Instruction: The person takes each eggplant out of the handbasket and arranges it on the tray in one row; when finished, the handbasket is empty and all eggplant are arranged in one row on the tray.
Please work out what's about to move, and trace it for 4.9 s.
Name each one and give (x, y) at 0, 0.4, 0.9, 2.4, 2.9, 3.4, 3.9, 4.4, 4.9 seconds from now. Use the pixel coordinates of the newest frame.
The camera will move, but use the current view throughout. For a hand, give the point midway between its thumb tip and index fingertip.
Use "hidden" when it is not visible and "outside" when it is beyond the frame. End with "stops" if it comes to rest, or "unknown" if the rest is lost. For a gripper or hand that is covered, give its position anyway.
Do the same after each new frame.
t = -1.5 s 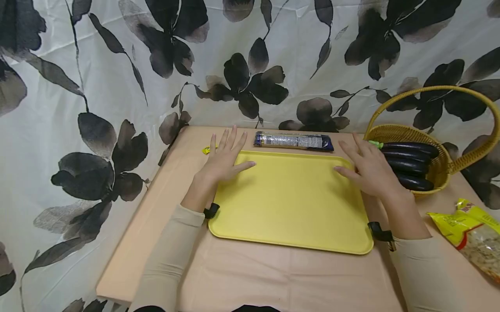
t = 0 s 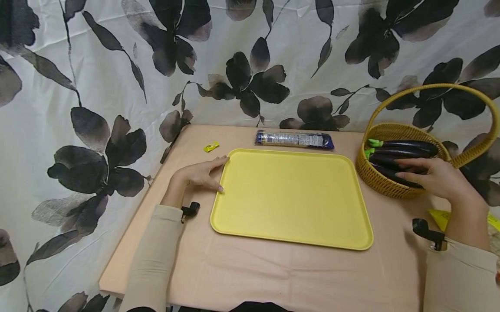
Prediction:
dark purple eggplant with green stem: (395, 161) (395, 161) (394, 160) (341, 155) (317, 162) (292, 170) (275, 177) (265, 177) (253, 177)
right hand: (398, 168) (398, 170) (396, 172) (342, 150) (315, 157) (288, 166) (272, 171) (261, 170) (248, 171)

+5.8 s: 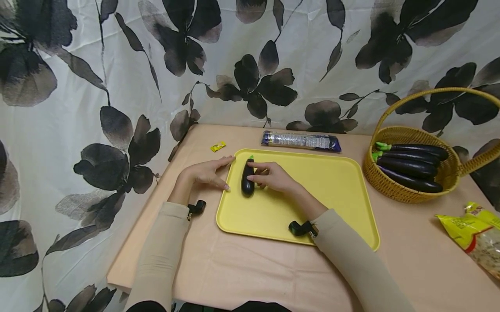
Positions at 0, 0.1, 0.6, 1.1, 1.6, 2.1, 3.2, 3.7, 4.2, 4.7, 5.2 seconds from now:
dark purple eggplant with green stem: (409, 166) (409, 166) (409, 166) (409, 166) (409, 166) (409, 166) (397, 162) (398, 164) (397, 164) (400, 157) (400, 153)
right hand: (246, 171) (246, 170) (259, 161) (328, 136) (371, 127) (403, 127) (398, 155) (398, 159) (399, 160) (401, 154) (402, 148)

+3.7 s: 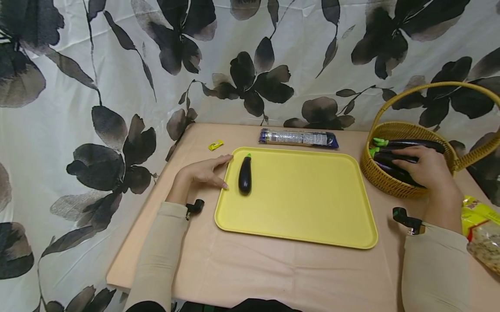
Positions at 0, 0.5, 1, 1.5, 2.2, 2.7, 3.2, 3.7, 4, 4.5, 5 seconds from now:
dark purple eggplant with green stem: (395, 159) (394, 159) (397, 152) (396, 148) (379, 152) (340, 152) (310, 153) (286, 162) (279, 168) (271, 171) (265, 176)
right hand: (395, 155) (396, 156) (398, 150) (399, 144) (373, 142) (335, 143) (305, 148) (281, 157) (273, 161) (265, 166) (258, 170)

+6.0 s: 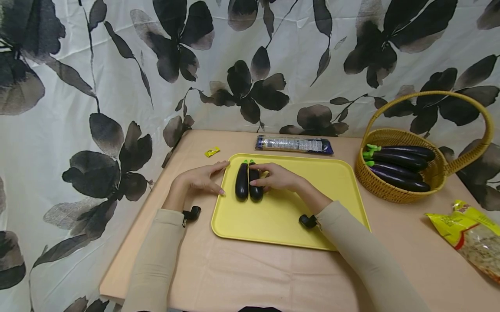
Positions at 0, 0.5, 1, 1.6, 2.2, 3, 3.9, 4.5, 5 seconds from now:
right hand: (248, 176) (248, 175) (250, 176) (249, 175) (250, 175) (299, 151) (379, 136) (388, 143) (389, 151)

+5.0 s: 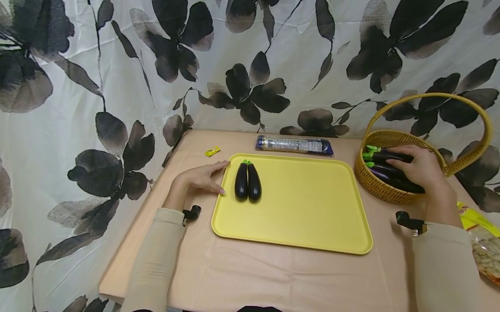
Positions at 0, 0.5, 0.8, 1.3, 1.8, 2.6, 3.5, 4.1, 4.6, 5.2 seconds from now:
dark purple eggplant with green stem: (395, 158) (394, 159) (394, 159) (394, 157) (393, 155) (347, 165) (326, 176) (311, 187) (301, 192) (286, 187)
right hand: (389, 153) (391, 156) (390, 157) (394, 154) (395, 149) (346, 156) (322, 167) (304, 180) (296, 186) (281, 183)

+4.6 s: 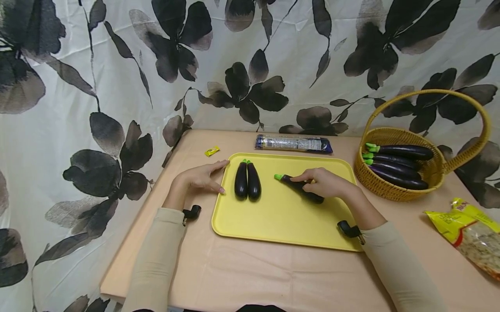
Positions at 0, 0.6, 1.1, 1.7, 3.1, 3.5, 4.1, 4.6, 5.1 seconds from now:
dark purple eggplant with green stem: (301, 188) (286, 184) (274, 178) (267, 179) stops
right hand: (296, 184) (281, 180) (267, 176) (261, 175) (282, 159) (306, 150) (354, 137) (380, 141) (389, 154)

